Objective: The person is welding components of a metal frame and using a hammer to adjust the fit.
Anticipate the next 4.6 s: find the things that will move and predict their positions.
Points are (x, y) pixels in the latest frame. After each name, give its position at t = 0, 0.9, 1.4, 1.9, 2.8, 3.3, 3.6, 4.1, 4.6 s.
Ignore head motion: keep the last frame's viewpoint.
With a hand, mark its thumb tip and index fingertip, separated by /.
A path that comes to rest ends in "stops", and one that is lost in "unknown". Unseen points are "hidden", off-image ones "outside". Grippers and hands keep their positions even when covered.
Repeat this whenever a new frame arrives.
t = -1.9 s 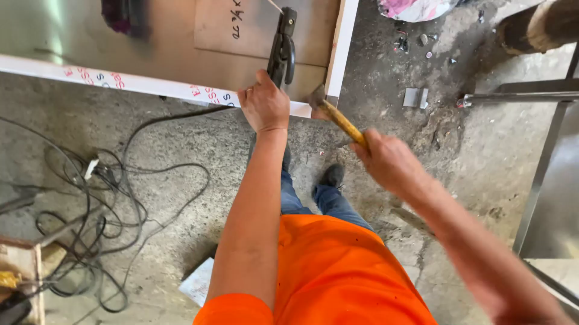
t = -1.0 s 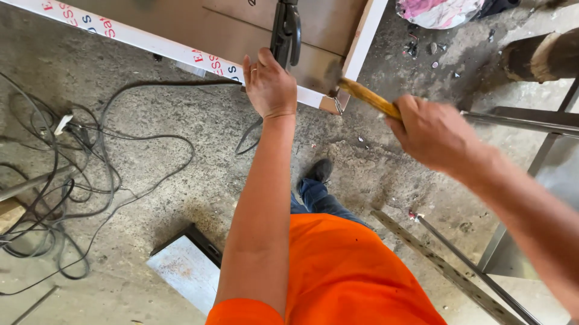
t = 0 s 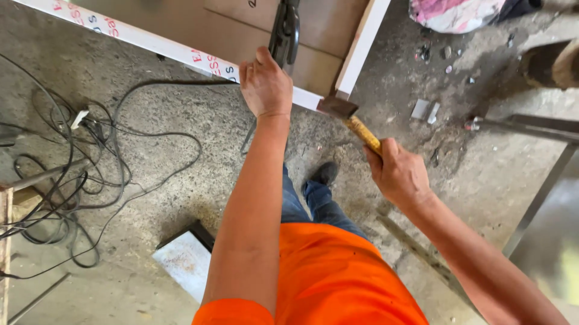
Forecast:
yellow-handled hammer: (367, 137) (369, 29) (407, 44) stops
black welding electrode holder with rod: (284, 36) (276, 41) (472, 154) (572, 189) (471, 224) (481, 200) (481, 189) (480, 185) (474, 186)
left hand: (272, 64)/(266, 57) (284, 67)/(271, 67) (423, 183)/(424, 146) (352, 121)/(367, 89) (317, 62)/(307, 85) (305, 70)/(298, 90) (305, 74)/(301, 93) stops
right hand: (367, 150)/(384, 152) (371, 48)/(372, 30) (437, 173)/(449, 147) (527, 210)/(544, 189) (451, 260)/(470, 216) (463, 239)/(474, 195) (489, 176)/(464, 180) (466, 229)/(474, 184) (460, 230)/(466, 179)

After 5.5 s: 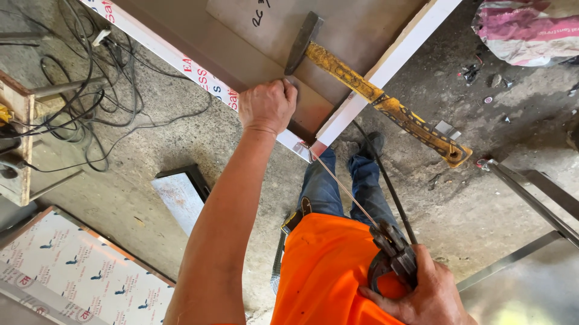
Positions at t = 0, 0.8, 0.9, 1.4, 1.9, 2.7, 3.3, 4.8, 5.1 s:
yellow-handled hammer: (375, 97) (375, 97) (375, 97) (375, 97) (375, 97) (375, 97) (375, 97) (314, 158) (318, 165)
black welding electrode holder with rod: (396, 256) (401, 262) (400, 262) (399, 263) (398, 261) (395, 234) (234, 95) (290, 32) (285, 31)
left hand: (286, 80)/(280, 98) (289, 87)/(281, 102) (288, 86)/(282, 102) (288, 86)/(282, 102) (290, 87)/(282, 103) (300, 82)/(293, 97) (274, 143)/(274, 142) (285, 65)/(271, 62) (283, 64)/(269, 64)
right hand: (366, 292)/(395, 250) (377, 298)/(395, 263) (372, 301)/(395, 262) (369, 299)/(393, 258) (372, 297)/(399, 259) (361, 261)/(383, 238) (265, 94)/(271, 86) (318, 141)/(323, 156) (320, 145)/(326, 159)

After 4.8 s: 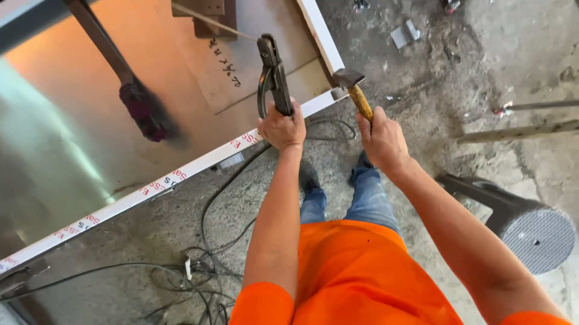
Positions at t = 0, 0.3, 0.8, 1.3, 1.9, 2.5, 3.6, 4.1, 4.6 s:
yellow-handled hammer: (364, 106) (371, 105) (382, 104) (388, 99) (428, 112) (411, 108) (308, 52) (292, 66) (259, 86)
black welding electrode holder with rod: (276, 79) (273, 81) (269, 80) (265, 78) (236, 90) (232, 98) (261, 134) (227, 132) (219, 131)
left hand: (291, 99)/(282, 108) (290, 99)/(282, 109) (289, 99)/(280, 106) (287, 99)/(278, 110) (273, 105)/(264, 116) (269, 108)/(263, 120) (273, 136)/(264, 142) (249, 139)/(228, 146) (240, 144)/(241, 150)
right hand: (358, 115)/(374, 122) (362, 115)/(377, 122) (369, 117)/(383, 124) (371, 115)/(385, 121) (394, 96)/(389, 118) (375, 108)/(375, 129) (318, 62)/(324, 54) (313, 86)/(315, 71) (282, 88)/(290, 84)

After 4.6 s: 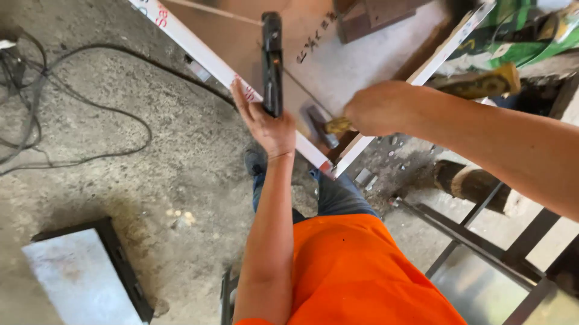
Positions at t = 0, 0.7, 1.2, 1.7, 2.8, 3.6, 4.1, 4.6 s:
yellow-handled hammer: (389, 110) (397, 90) (431, 56) (432, 3) outside outside (450, 20) (449, 33)
black welding electrode holder with rod: (272, 67) (258, 64) (258, 67) (255, 68) (255, 67) (257, 70) (258, 67) (258, 62)
left hand: (269, 98)/(264, 103) (264, 103)/(256, 100) (263, 102)/(258, 102) (264, 105)/(250, 97) (264, 103)/(256, 102) (265, 101)/(256, 98) (265, 102)/(246, 89) (262, 100)/(250, 95)
right hand: (368, 122)/(367, 124) (382, 106)/(380, 102) (420, 77)/(420, 71) (431, 24)/(426, 7) outside outside (474, 18)/(469, 19) (403, 84)/(402, 78)

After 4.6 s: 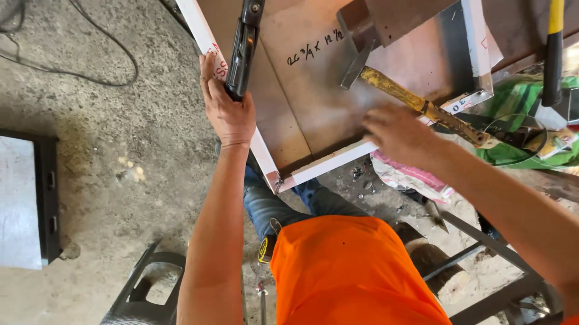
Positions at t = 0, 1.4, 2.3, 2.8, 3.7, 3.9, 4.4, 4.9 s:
right hand: (371, 132)/(374, 126) (363, 157)/(367, 151) (332, 157)/(335, 146) (330, 173)/(334, 167) (329, 156)/(332, 153) (332, 161)/(335, 155) (320, 171)/(319, 165) (336, 195)/(329, 188)

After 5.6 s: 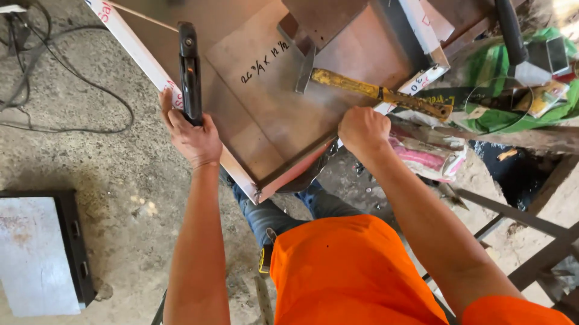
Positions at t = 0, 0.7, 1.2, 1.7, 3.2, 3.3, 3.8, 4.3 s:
yellow-handled hammer: (376, 92) (379, 62) (368, 21) stops
white protective film strip: (344, 138) (344, 138) (353, 131) (355, 133) (374, 119) stops
right hand: (344, 124)/(353, 126) (389, 68)/(396, 57) (366, 121)/(363, 115) (358, 122)/(358, 119) (388, 100)/(382, 98) (391, 97)/(383, 95) (402, 100)/(401, 95) (385, 106)/(379, 99)

